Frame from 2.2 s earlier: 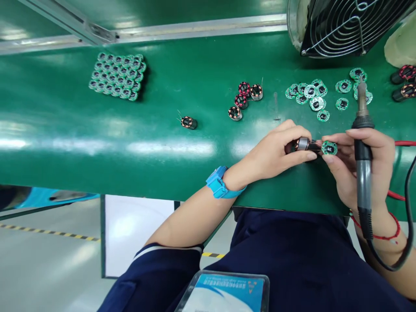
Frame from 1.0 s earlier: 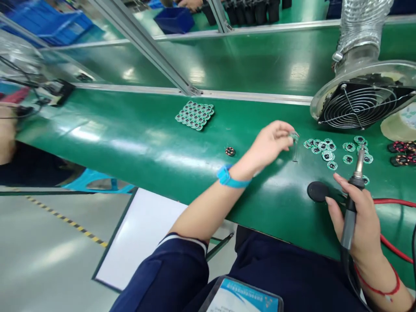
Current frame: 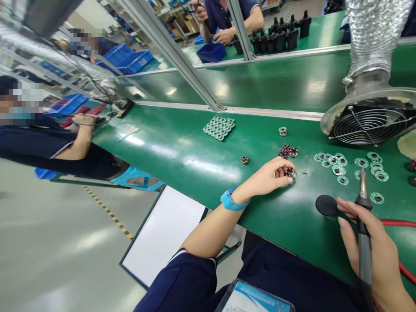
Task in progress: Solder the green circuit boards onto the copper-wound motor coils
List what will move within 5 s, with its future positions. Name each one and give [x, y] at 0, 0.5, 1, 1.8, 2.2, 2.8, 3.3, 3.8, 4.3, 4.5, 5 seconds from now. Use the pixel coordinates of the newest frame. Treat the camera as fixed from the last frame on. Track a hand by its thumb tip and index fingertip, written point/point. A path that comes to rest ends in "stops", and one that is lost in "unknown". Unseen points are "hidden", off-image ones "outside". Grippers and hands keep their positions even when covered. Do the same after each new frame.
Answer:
soldering iron: [364, 230] [372, 223] [370, 218] [352, 218] [358, 220] [365, 218] [368, 216] [360, 217] [373, 218] stops
copper-wound motor coil: [289, 172] [342, 208] [345, 207] [336, 210] [335, 209] [340, 207] [345, 202] [331, 202] stops
left hand: [293, 181]/[295, 172] [333, 215]/[356, 203] [345, 211]/[331, 212] [334, 215]/[331, 213] [330, 199]/[327, 198] [323, 186]/[319, 188] [325, 190]/[314, 192] [321, 173]/[323, 172] [325, 166]/[327, 161] [326, 166]/[326, 165] [340, 192]/[333, 194]
right hand: [338, 223]/[342, 203] [338, 221]/[359, 198] [339, 218]/[358, 197] [330, 219]/[334, 196] [332, 220]/[341, 197] [335, 218]/[349, 197] [342, 213]/[350, 193] [340, 214]/[344, 191] [351, 213]/[359, 192] [351, 214]/[358, 192] [343, 214]/[358, 196]

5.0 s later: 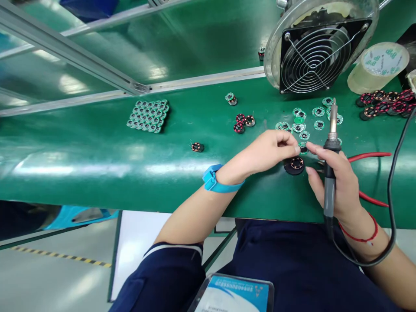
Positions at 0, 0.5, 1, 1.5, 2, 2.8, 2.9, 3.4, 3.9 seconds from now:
soldering iron: [331, 165] [326, 171] [349, 162] [346, 162] [344, 165] [342, 165] [338, 167] [313, 173] [311, 168]
round green circuit board: [303, 148] [303, 166] [322, 156] [319, 157] [316, 158] [313, 160] [310, 162] [293, 165] [294, 164]
left hand: [301, 151]/[295, 155] [298, 167]/[297, 170] [298, 121]/[302, 123] [282, 154]/[292, 142] [298, 168]/[298, 162] [295, 177]/[300, 164] [293, 176]/[300, 161] [284, 164]/[286, 165] [290, 164]/[291, 167]
right hand: [308, 171]/[315, 149] [303, 173]/[304, 157] [317, 167]/[339, 140] [316, 167]/[335, 141] [313, 171]/[333, 142] [312, 172]/[330, 144] [309, 174]/[324, 146] [298, 172]/[293, 151] [296, 173]/[294, 148]

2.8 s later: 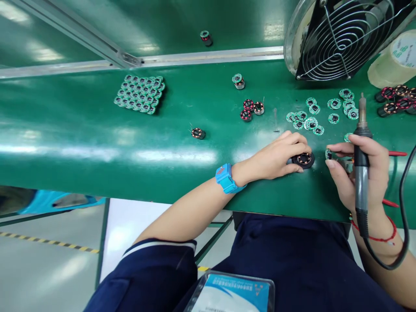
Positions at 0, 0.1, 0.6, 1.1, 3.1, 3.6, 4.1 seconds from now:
soldering iron: [361, 162] [358, 164] [328, 169] [327, 163] [343, 176] [335, 169] [322, 169]
round green circuit board: [328, 155] [326, 157] [305, 159] stops
left hand: [304, 172]/[310, 159] [302, 171]/[312, 156] [294, 158]/[296, 159] [301, 158]/[302, 161] [292, 157]/[294, 162] [292, 157]/[294, 162] [294, 163]/[297, 163]
right hand: [325, 168]/[351, 139] [322, 169]/[345, 140] [308, 167]/[310, 144] [307, 168]/[311, 140] [344, 190]/[343, 172] [318, 167]/[322, 142] [306, 167]/[304, 142]

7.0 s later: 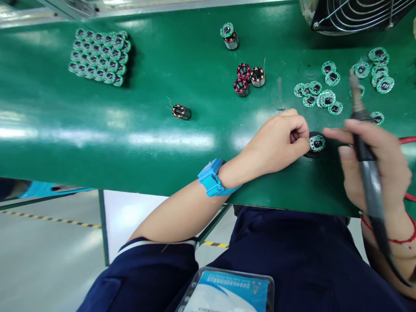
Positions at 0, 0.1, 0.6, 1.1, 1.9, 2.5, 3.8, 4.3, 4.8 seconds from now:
soldering iron: [365, 160] [341, 155] [360, 156] [366, 162] [337, 146] [343, 153] [376, 162] [380, 158] [384, 155]
left hand: [299, 139]/[303, 148] [301, 140]/[303, 147] [305, 145]/[311, 151] [323, 152]/[315, 156] [310, 165]/[303, 149] [309, 146]/[310, 152] [302, 144]/[305, 151] stops
right hand: [335, 157]/[347, 121] [323, 159]/[321, 129] [330, 156]/[339, 125] [338, 159]/[346, 134] [312, 152]/[319, 123] [321, 153]/[324, 125] [412, 178]/[407, 148] unknown

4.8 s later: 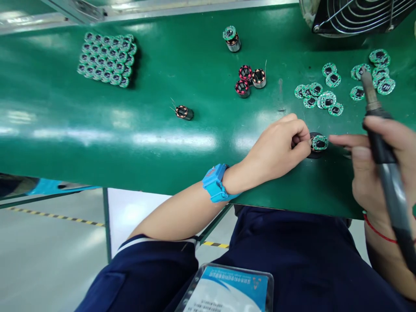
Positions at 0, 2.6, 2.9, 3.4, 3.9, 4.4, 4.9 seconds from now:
soldering iron: [384, 156] hidden [371, 150] [361, 147] [377, 161] [385, 172] [404, 161]
motor coil with green circuit board attached: [231, 38] [231, 38] [231, 38] outside hidden hidden hidden
copper-wound motor coil: [317, 146] [207, 55] [210, 21] outside hidden hidden hidden
round green circuit board: [319, 143] [195, 42] [205, 12] outside hidden hidden hidden
copper-wound motor coil: [185, 113] [185, 113] [185, 113] [185, 113] [185, 113] [254, 123] [357, 151]
left hand: [302, 143]/[306, 151] [236, 63]/[236, 58] [237, 52]/[227, 30] outside [179, 48]/[175, 35] [254, 132]/[255, 118] [369, 154]/[371, 144]

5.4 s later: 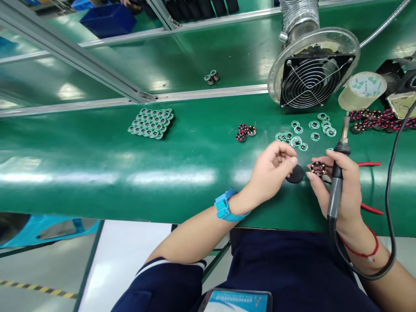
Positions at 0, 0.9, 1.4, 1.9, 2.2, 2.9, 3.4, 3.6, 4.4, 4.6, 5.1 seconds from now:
soldering iron: [338, 173] [327, 170] [325, 166] [368, 182] [370, 182] [353, 187] [353, 188] [354, 189] [353, 190] [361, 190] [354, 191]
copper-wound motor coil: [317, 169] [313, 173] [312, 173] [296, 180] [296, 183] [290, 176] [290, 177] [291, 177] [293, 181] [294, 177] [292, 177]
red-handled wire cutters: [365, 182] [365, 182] [365, 182] [365, 182] [338, 174] [325, 180] [326, 181] [328, 181] [330, 182] [336, 182] [328, 185]
left hand: [297, 160]/[294, 158] [313, 173]/[299, 175] [313, 171]/[307, 169] [304, 169]/[304, 182] [307, 173]/[306, 183] [309, 175]/[311, 186] [311, 176]/[310, 185] [310, 175]/[312, 186] [313, 180]/[314, 189] [313, 180]/[314, 186] [313, 181]/[310, 187]
right hand: [306, 179]/[325, 152] [303, 182]/[314, 160] [300, 179]/[312, 155] [341, 194]/[351, 164] [342, 189]/[349, 171] [332, 195]/[334, 177] [333, 195]/[334, 179] [334, 195]/[335, 179] [335, 195]/[336, 180] [338, 195]/[341, 177] [334, 199]/[335, 180]

